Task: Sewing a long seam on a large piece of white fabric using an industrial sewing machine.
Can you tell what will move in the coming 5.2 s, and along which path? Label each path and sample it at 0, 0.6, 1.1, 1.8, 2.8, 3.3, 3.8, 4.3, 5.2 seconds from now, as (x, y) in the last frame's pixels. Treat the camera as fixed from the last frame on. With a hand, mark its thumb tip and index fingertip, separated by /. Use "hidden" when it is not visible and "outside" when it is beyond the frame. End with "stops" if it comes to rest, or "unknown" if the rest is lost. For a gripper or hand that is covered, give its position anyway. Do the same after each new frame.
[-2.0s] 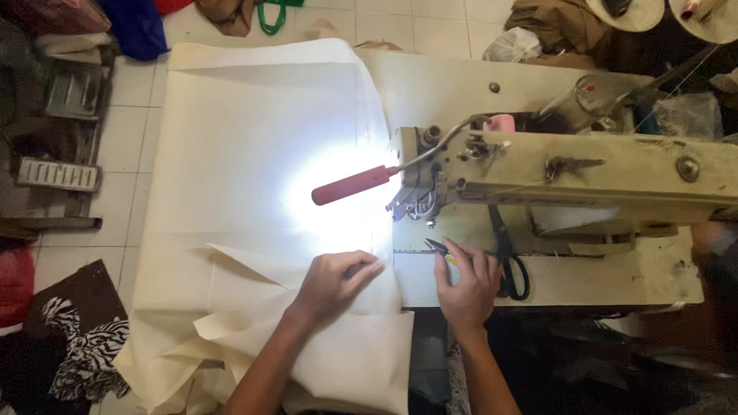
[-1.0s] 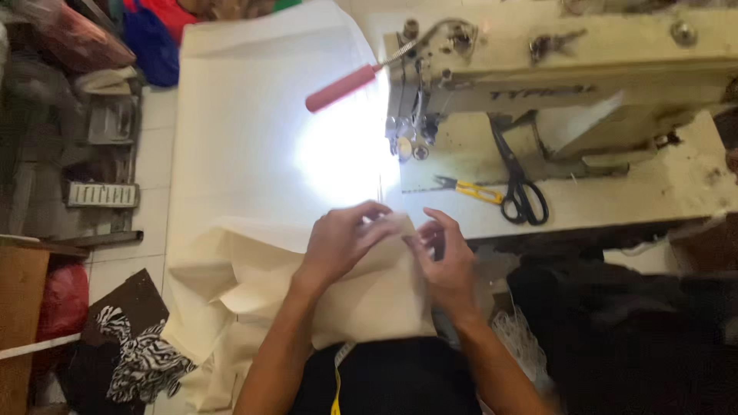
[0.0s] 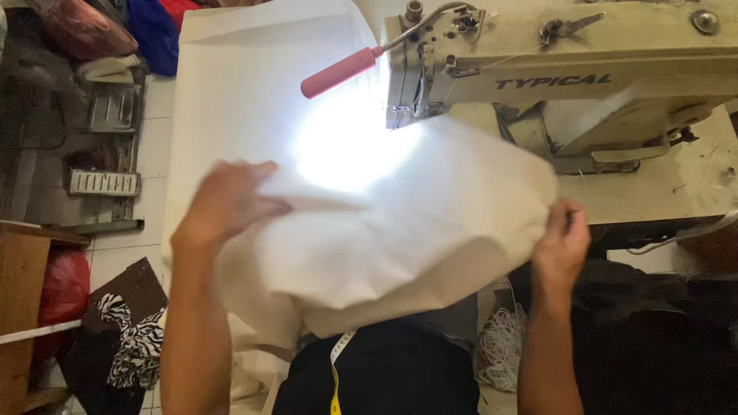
large white fabric: (323, 190) (318, 200) (319, 191) (327, 188) (321, 194) (316, 195) (322, 223) (303, 211) (299, 204)
left hand: (292, 210)/(270, 190) (268, 298)/(244, 295) (166, 98)/(150, 98) (201, 251)/(158, 243) (200, 188)/(176, 171) (379, 315)/(385, 280) outside (276, 257)/(289, 251) (248, 135)/(229, 133)
right hand: (560, 205)/(553, 205) (482, 235)/(542, 171) (446, 166)/(449, 153) (440, 283)/(450, 254) (497, 261)/(512, 232) (434, 302)/(431, 266) (413, 258)/(410, 244) (462, 217)/(462, 212) (414, 290)/(417, 244)

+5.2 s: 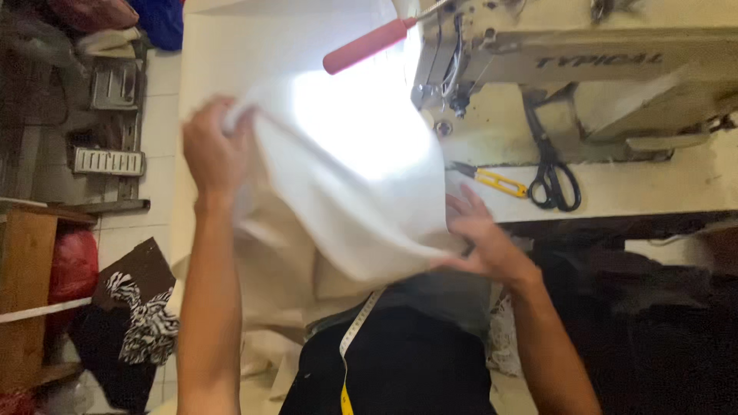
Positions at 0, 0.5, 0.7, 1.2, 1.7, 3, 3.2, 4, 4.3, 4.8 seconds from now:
large white fabric: (311, 184) (298, 176) (299, 178) (319, 193) (320, 180) (320, 173) (308, 167) (300, 168) (305, 162) (306, 160)
left hand: (256, 110)/(237, 107) (231, 17)/(213, 10) unknown
right hand: (431, 274)/(434, 227) (423, 318)/(402, 245) (407, 304)/(399, 247) (419, 284)/(423, 291) (433, 255)/(428, 237) (416, 253)/(412, 259) (425, 260)/(420, 261) (416, 250)/(424, 265) (418, 248)/(421, 258) (415, 245)/(415, 244)

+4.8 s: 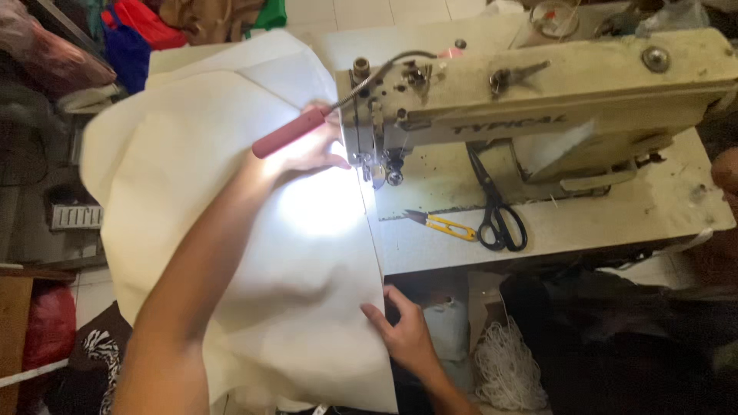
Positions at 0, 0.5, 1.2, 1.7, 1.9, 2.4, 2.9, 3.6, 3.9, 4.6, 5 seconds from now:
large white fabric: (254, 231) (260, 224) (249, 241) (241, 250) (239, 252) (242, 250) (251, 248) (248, 252) (249, 250) (239, 255) (241, 250)
left hand: (351, 156)/(356, 144) (351, 161)/(370, 130) (345, 219)/(341, 202) (336, 238)/(338, 218) (339, 239)/(333, 217) (338, 228)/(331, 210) (331, 218)/(330, 203) (340, 231)/(335, 212) (334, 227)/(328, 209) (330, 220)/(330, 211) (336, 210)/(331, 188)
right hand: (365, 304)/(367, 302) (373, 312)/(387, 297) (384, 265)/(380, 264) (377, 226)/(359, 206) (378, 227)/(362, 209) (399, 185)/(400, 173) (346, 267)/(353, 273) (351, 256)/(359, 276) (348, 258)/(358, 277) (360, 269)/(349, 260) (359, 252)/(355, 249)

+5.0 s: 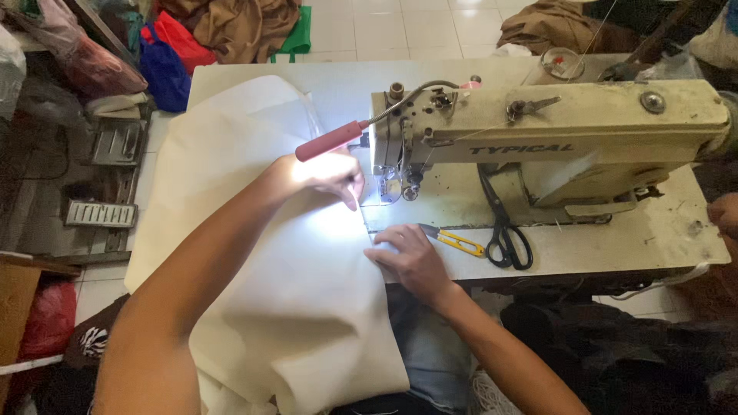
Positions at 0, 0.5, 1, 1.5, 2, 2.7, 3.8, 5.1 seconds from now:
large white fabric: (265, 248) (268, 245) (289, 224) (290, 220) (289, 214) (286, 204) stops
left hand: (355, 219)/(351, 199) (357, 212)/(357, 198) (371, 170)/(371, 154) (378, 141)/(355, 111) (292, 179)/(269, 145) (376, 218)/(385, 201) stops
right hand: (373, 259)/(370, 256) (372, 257)/(368, 251) (386, 218)/(381, 218) (394, 218)/(389, 218) stops

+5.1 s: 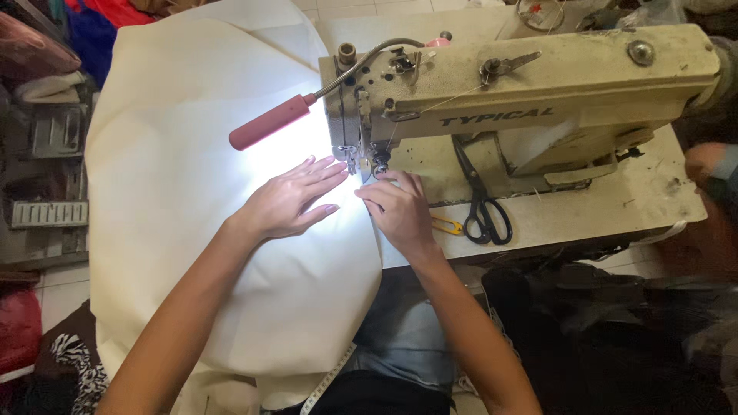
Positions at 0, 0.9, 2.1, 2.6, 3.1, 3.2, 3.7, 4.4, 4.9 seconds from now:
large white fabric: (231, 196) (229, 203) (224, 212) (240, 193) (235, 186) (234, 191) (229, 221) (218, 252) (217, 266)
sewing machine handwheel: (717, 78) (717, 78) hidden outside outside outside hidden hidden hidden
left hand: (337, 209)/(347, 178) (336, 208)/(345, 177) (331, 207)/(342, 175) (338, 218)/(352, 184) (336, 211)/(352, 178) (334, 209)/(348, 179) (372, 403)/(374, 388) (332, 382)/(328, 363) (332, 394)/(315, 404)
right hand: (361, 199)/(358, 197) (536, 192)/(547, 177) (647, 116)/(675, 85) (686, 94)/(722, 39) (656, 170)/(700, 130) (644, 189)/(689, 153) (381, 296)/(359, 290) (341, 309)/(324, 311) (336, 357)/(323, 332)

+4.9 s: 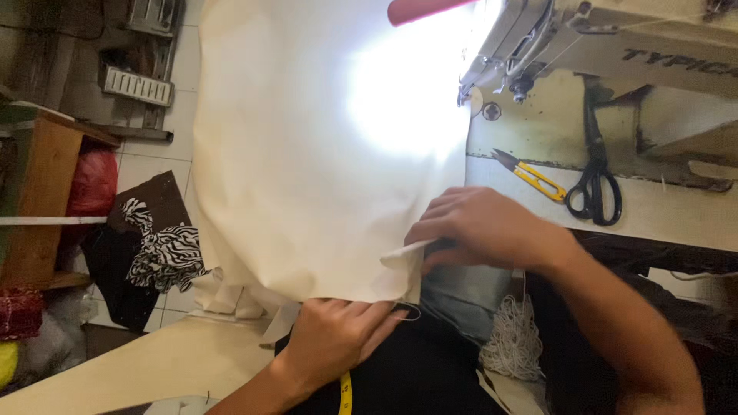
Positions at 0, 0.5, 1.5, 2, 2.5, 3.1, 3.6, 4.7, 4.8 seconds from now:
large white fabric: (323, 156) (318, 154) (305, 152) (309, 161) (325, 147) (331, 148) (320, 139) (331, 121) (333, 113)
left hand: (402, 309)/(384, 313) (395, 286)/(365, 301) (417, 305)/(370, 241) (387, 274)/(366, 287) (391, 287)/(384, 295) (414, 304)/(405, 316) (456, 223)/(472, 170) (422, 205)/(450, 159) (424, 197)/(453, 151)
right hand: (418, 276)/(407, 250) (402, 262)/(416, 254) (410, 267)/(399, 263) (395, 250)/(391, 259) (443, 188)/(427, 183) (462, 204)/(442, 195) (453, 206)/(444, 204) (460, 194)/(450, 191) (460, 186)/(451, 184)

